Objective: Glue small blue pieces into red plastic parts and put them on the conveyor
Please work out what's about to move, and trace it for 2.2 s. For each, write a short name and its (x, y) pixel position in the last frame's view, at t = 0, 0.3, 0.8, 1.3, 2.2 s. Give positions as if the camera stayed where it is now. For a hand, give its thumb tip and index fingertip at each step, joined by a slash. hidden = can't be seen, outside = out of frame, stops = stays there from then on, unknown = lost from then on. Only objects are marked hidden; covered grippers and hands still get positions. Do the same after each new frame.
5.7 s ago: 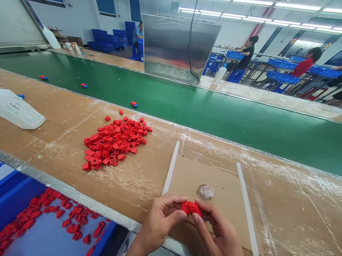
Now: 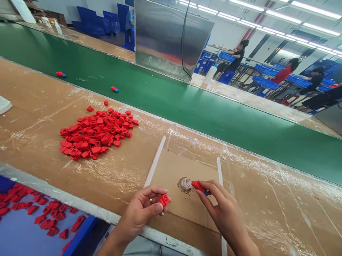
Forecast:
red plastic part with blue tip: (199, 186) (199, 186) (195, 194) (176, 203) (176, 205)
left hand: (163, 205)/(166, 193) (163, 206)/(166, 193) (167, 212)/(169, 194) (170, 210)/(171, 197) (170, 209)/(175, 200)
right hand: (200, 190)/(197, 185) (200, 189)/(197, 184) (198, 200)/(196, 187) (180, 210)/(178, 197) (176, 211)/(171, 210)

